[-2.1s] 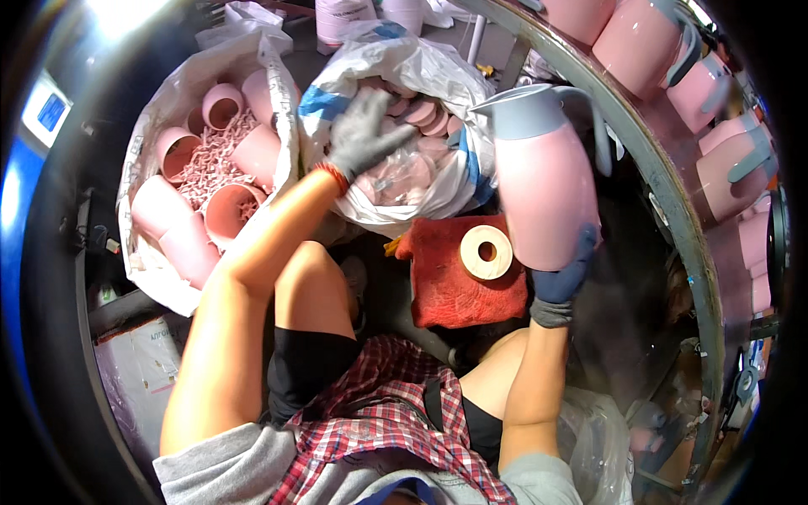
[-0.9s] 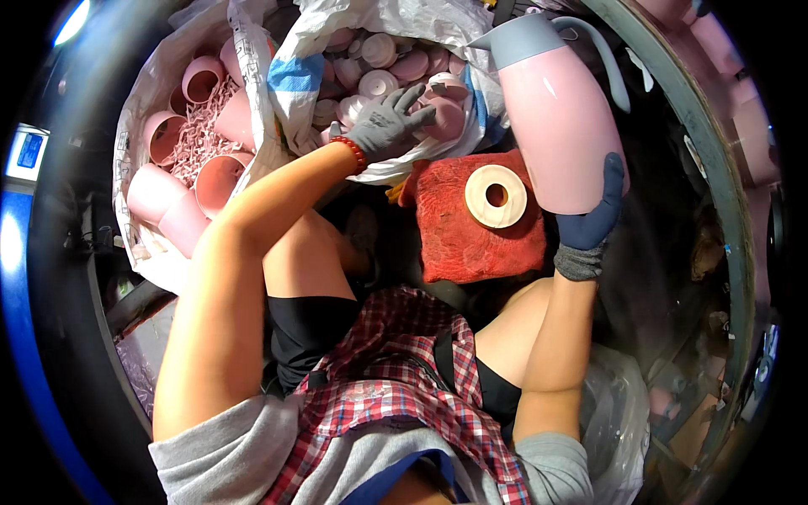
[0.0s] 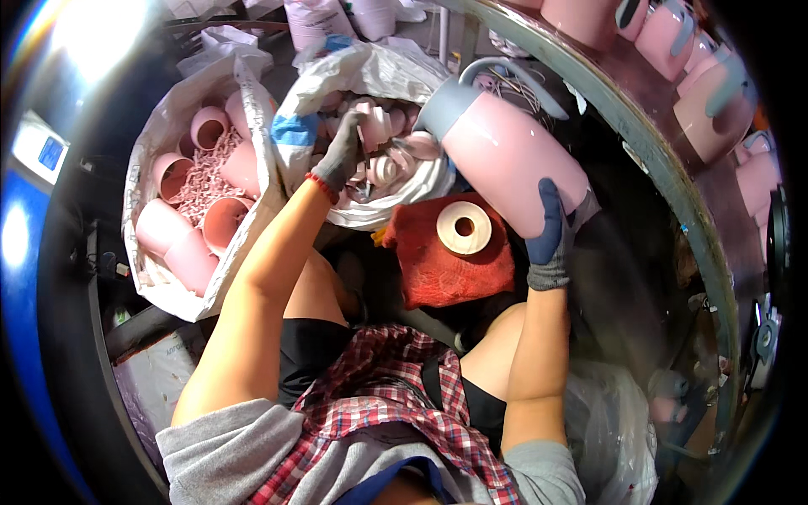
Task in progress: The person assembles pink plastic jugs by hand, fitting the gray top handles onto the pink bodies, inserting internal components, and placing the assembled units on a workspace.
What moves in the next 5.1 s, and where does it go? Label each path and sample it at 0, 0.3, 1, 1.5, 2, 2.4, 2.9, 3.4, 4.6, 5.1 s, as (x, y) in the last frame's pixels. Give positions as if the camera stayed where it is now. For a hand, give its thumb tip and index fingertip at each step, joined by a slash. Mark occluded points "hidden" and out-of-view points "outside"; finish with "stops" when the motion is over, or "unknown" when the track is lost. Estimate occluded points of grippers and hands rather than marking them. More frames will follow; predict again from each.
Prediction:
pink jug with gray handle: (508, 154) (456, 194) (418, 315) (408, 331) (360, 433) (568, 254) (737, 163) (741, 106) hidden hidden
pink screw lid: (374, 126) (339, 178) (294, 248) (347, 215) (454, 156) (610, 88) hidden hidden hidden hidden
left hand: (358, 117)/(374, 114) (327, 172)/(344, 148) (312, 271)/(309, 236) (314, 425)/(308, 394) outside (276, 397)/(213, 330) (399, 311)/(421, 279) (418, 235)/(428, 243) (424, 242)/(440, 234) (418, 236)/(436, 226)
right hand: (540, 182)/(539, 167) (511, 239)/(531, 204) (465, 369)/(452, 350) (480, 252)/(458, 235) (383, 353)/(352, 276) (684, 263)/(671, 221) unknown

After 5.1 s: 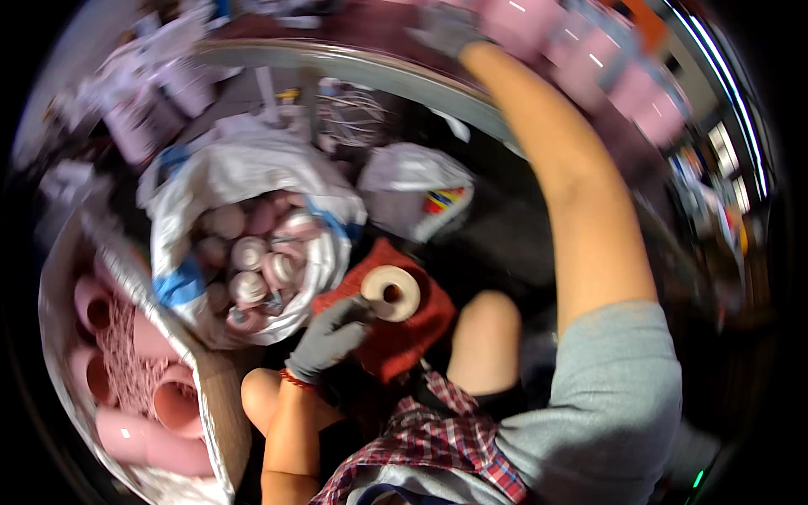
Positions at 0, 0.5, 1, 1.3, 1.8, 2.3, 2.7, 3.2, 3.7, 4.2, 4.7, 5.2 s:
pink jug body: hidden hidden (211, 486) (211, 486) (201, 503) outside outside outside outside outside outside (392, 464)
left hand: (359, 332)/(366, 309) (229, 394)/(215, 365) outside (218, 491)/(230, 481) (166, 461)/(158, 454) outside outside outside outside outside outside (318, 464)/(339, 429)
right hand: (401, 35)/(420, 23) (384, 350)/(367, 317) (411, 349)/(392, 333) (396, 375)/(376, 363) (405, 419)/(390, 403) (428, 485)/(413, 504) (453, 483)/(441, 468) outside (533, 447)/(510, 448) outside (474, 479)/(438, 478) (556, 374)/(562, 354)

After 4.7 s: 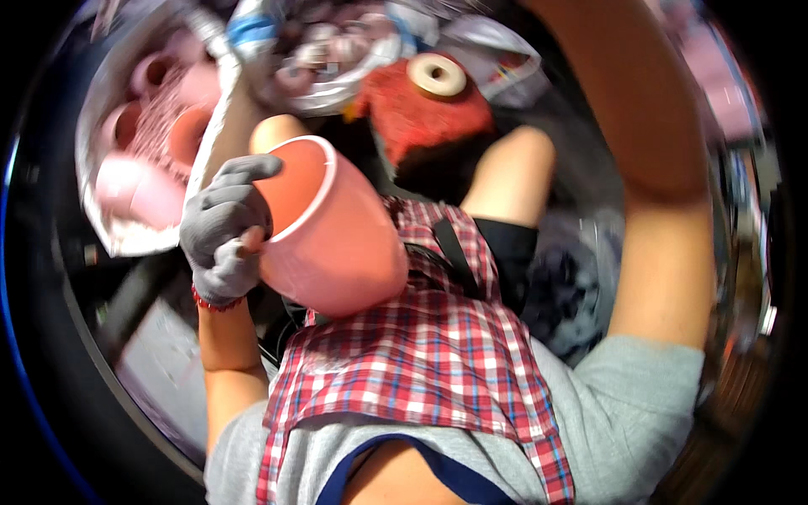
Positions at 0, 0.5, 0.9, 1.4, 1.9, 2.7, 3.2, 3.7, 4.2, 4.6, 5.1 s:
pink jug body: (331, 230) (367, 226) (350, 217) (381, 223) (405, 213) (379, 236) (383, 261) (379, 260) (375, 260) (389, 264) (396, 264)
gray jug top with handle: hidden hidden hidden hidden hidden (462, 147) (423, 173) (413, 173) (410, 174) (401, 183) (408, 177)
left hand: (255, 236)/(251, 242) (286, 150)/(333, 137) (284, 130)/(319, 136) (333, 148)/(389, 140) (344, 233)/(378, 122) (341, 270)/(385, 134) (358, 270)/(400, 150) (357, 272)/(392, 150) (397, 223)/(409, 111) (390, 228)/(401, 125) (400, 221)/(402, 121)
right hand: (464, 111)/(412, 65) (583, 273)/(595, 260) (538, 322)/(551, 308) (534, 296)/(543, 283) (536, 335)/(545, 323) (525, 184)/(512, 84) (473, 200)/(466, 105) (456, 201)/(453, 112) (454, 209)/(447, 122) (439, 205)/(436, 137) (444, 202)/(437, 129)

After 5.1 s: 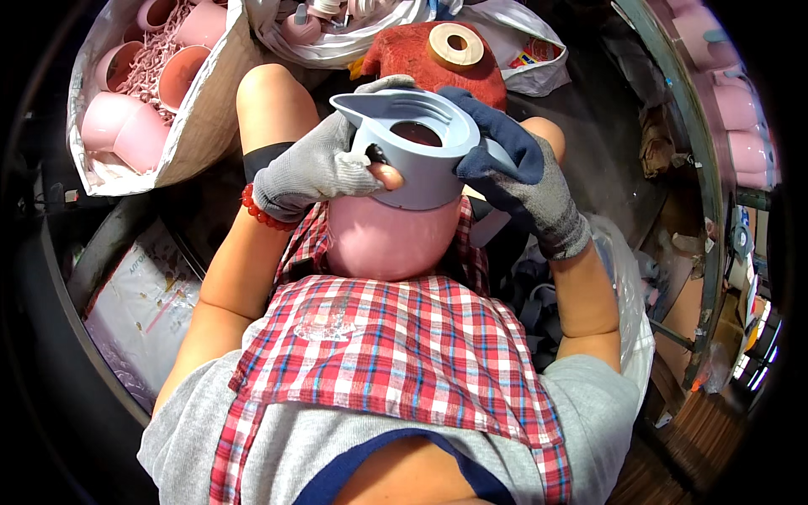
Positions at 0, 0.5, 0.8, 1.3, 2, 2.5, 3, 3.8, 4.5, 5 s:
round wooden ring block: (456, 45) (461, 40) (444, 52) hidden outside (477, 24) (455, 51) stops
pink jug body: (391, 234) (367, 171) (382, 64) (435, 65) (368, 50) (375, 21) (577, 43) (513, 29) (513, 36) (457, 133)
gray jug top with handle: (414, 141) (341, 83) outside (464, 7) outside outside outside outside (366, 13) (411, 169)
pink screw lid: hidden hidden hidden hidden hidden hidden outside outside (323, 0) (350, 27)
left hand: (402, 187)/(416, 83) (313, 115)/(324, 34) (379, 25)/outside (448, 52)/outside (357, 43)/outside (343, 23)/outside outside outside (332, 15)/outside (446, 310)/(498, 294)
right hand: (450, 174)/(452, 98) (454, 51)/(478, 17) (437, 69)/(454, 31) unknown

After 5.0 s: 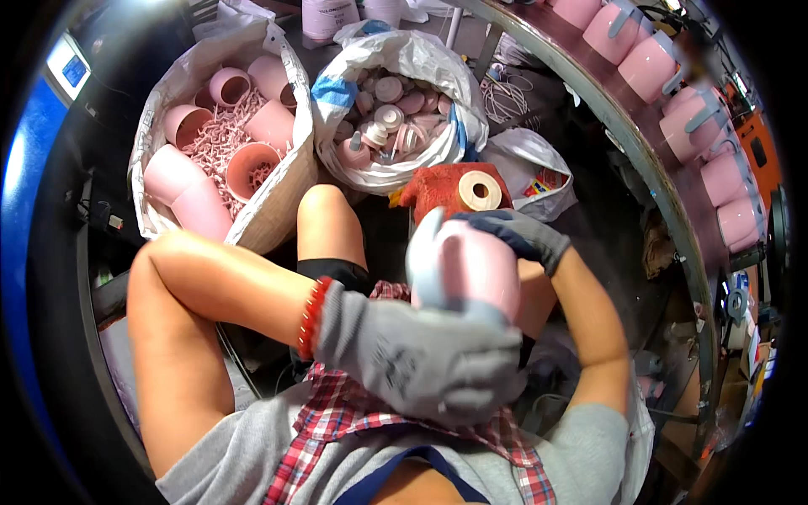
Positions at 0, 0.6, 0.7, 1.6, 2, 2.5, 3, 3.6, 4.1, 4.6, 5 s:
pink jug body: (477, 271) (466, 382) (469, 386) hidden hidden hidden hidden hidden hidden hidden hidden
gray jug top with handle: (442, 297) (486, 362) (489, 368) hidden hidden hidden hidden hidden hidden hidden hidden
pink screw lid: (419, 198) (487, 319) (490, 327) hidden hidden hidden hidden hidden hidden hidden hidden
pink jug body: (172, 285) (172, 285) (172, 285) (172, 285) (183, 308) (102, 313) (284, 194) (431, 307) (372, 302) (393, 298) (421, 295)
pink plastic sprue: hidden hidden hidden hidden hidden (152, 262) (371, 222) (413, 291) hidden hidden hidden
left hand: (462, 391)/(498, 381) (427, 364)/(573, 296) (423, 372)/(574, 308) (128, 287)/(118, 303) (178, 323)/(184, 330) (116, 307)/(119, 289) (219, 208)/(199, 185) (393, 346)/(373, 318) (340, 261)/(335, 271) (388, 215)/(404, 219) (376, 262)/(397, 216)
right hand: (475, 226)/(455, 218) (415, 253)/(386, 217) (419, 254)/(389, 220) (691, 101)/(689, 96) (672, 86)/(677, 76) (418, 161)/(395, 121) (381, 245)/(360, 214) (436, 275)/(421, 263) (414, 115)/(406, 48) (585, 361)/(594, 350) (519, 400)/(522, 386)

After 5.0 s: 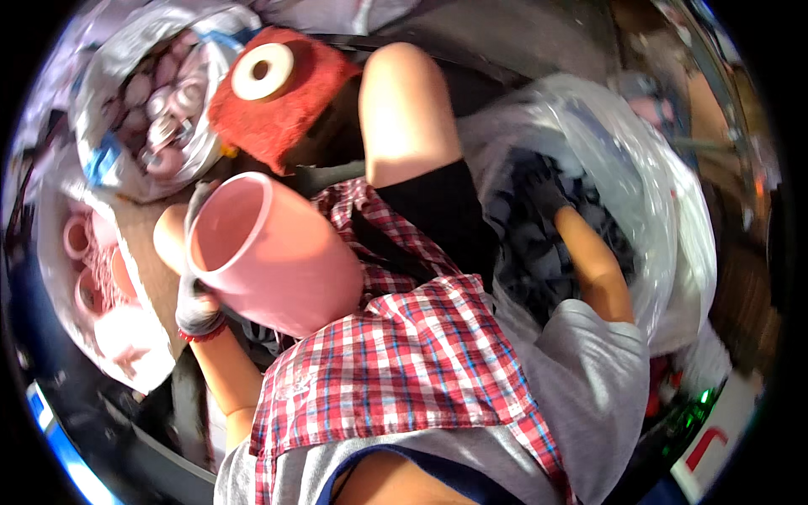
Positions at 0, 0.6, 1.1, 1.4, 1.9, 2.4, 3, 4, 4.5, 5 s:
pink jug body: (274, 255) (284, 246) (275, 267) (303, 282) (311, 280) (319, 277) (306, 292) (307, 308) (313, 294) (250, 247)
gray jug top with handle: hidden (556, 160) (212, 190) (217, 237) (232, 226) (237, 226) (231, 247) (220, 287) (236, 258) (159, 225)
left hand: (194, 296)/(200, 199) (197, 297)/(229, 182) (204, 362)/(196, 207) (215, 351)/(213, 204) (217, 339)/(225, 198) (241, 271)/(230, 201) (224, 302)/(230, 216) (234, 322)/(224, 236) (245, 321)/(228, 217) (166, 286)/(144, 211)
right hand: (528, 200)/(521, 183) (569, 162)/(576, 123) (256, 176)/(215, 89) (238, 230)/(213, 142) (270, 201)/(218, 148) (281, 198)/(244, 154) (261, 236)/(224, 182) (261, 280)/(223, 215) (280, 247)/(239, 191) (254, 78)/(241, 33)

